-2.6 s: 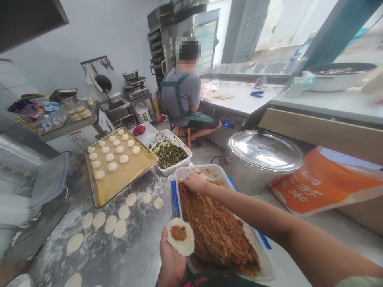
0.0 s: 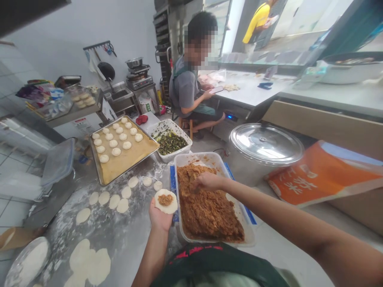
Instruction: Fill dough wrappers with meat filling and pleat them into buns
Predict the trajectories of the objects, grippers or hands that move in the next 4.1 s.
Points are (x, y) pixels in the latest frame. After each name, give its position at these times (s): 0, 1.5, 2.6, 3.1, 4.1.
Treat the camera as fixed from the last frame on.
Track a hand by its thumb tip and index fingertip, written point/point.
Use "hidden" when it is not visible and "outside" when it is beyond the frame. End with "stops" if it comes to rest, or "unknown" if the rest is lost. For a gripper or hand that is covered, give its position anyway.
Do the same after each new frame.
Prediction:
dough wrapper with meat filling (bun): (166, 201) (178, 195) (176, 200) (168, 198) (179, 195)
metal filling spatula: hidden (187, 196) (203, 190) (192, 181) (185, 196)
left hand: (156, 197)/(162, 192) (167, 187)/(175, 183) (168, 193)/(174, 190) (160, 193)/(165, 188) (169, 187)/(176, 185)
right hand: (202, 190)/(195, 193) (211, 207)/(191, 200) (216, 192)/(207, 190) (199, 184)/(193, 184) (205, 204)/(189, 196)

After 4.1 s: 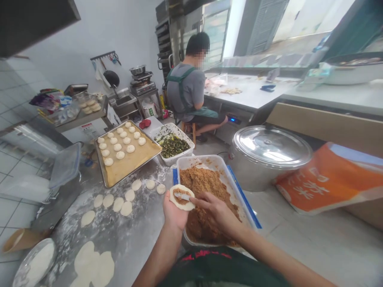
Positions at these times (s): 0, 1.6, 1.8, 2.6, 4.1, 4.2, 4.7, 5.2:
dough wrapper with meat filling (bun): (182, 197) (219, 220) (218, 221) (213, 209) (207, 196) (206, 198) (207, 205) (204, 199)
metal filling spatula: (187, 198) (261, 245) (261, 245) (261, 245) (261, 245) (261, 245) (261, 245) hidden
left hand: (171, 189)/(178, 187) (221, 211)/(221, 204) unknown
right hand: (207, 205)/(191, 198) (218, 205)/(215, 200) (217, 207)/(217, 207) (216, 201)/(213, 199) (211, 190)/(208, 191) (211, 192)/(206, 190) (213, 199)/(208, 197) (212, 196)/(210, 196)

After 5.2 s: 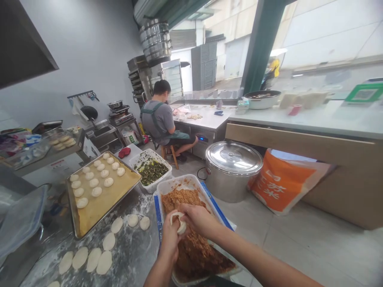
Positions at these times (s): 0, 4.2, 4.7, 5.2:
dough wrapper with meat filling (bun): (178, 222) hidden hidden (186, 231)

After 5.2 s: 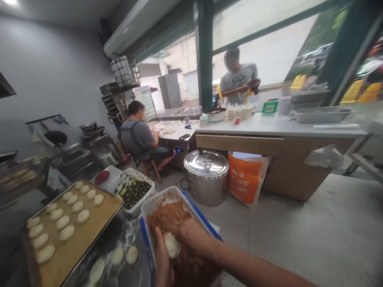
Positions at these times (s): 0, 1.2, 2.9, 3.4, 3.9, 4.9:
dough wrapper with meat filling (bun): (172, 245) (164, 241) (163, 236) (164, 236) (164, 238) (162, 244)
left hand: (161, 224)/(176, 229) (148, 224)/(166, 228) (146, 224)/(165, 224) (149, 221)/(167, 226) (149, 222)/(168, 231) (145, 231)/(164, 234)
right hand: (181, 239)/(178, 238) (168, 230)/(170, 230) (170, 227)/(170, 231) (169, 226)/(168, 229) (168, 230)/(169, 233) (162, 236)/(165, 238)

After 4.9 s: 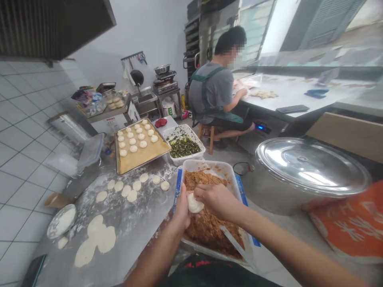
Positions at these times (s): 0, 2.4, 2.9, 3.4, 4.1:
dough wrapper with meat filling (bun): (194, 203) (145, 149) (156, 142) (152, 142) (152, 142)
small pleated white bun: (165, 185) (165, 185) (165, 185) (165, 185) (147, 149)
right hand: (198, 198)/(200, 201) (146, 148)/(147, 148) (158, 141)/(159, 141) (152, 164)/(154, 161) (146, 152)/(143, 147)

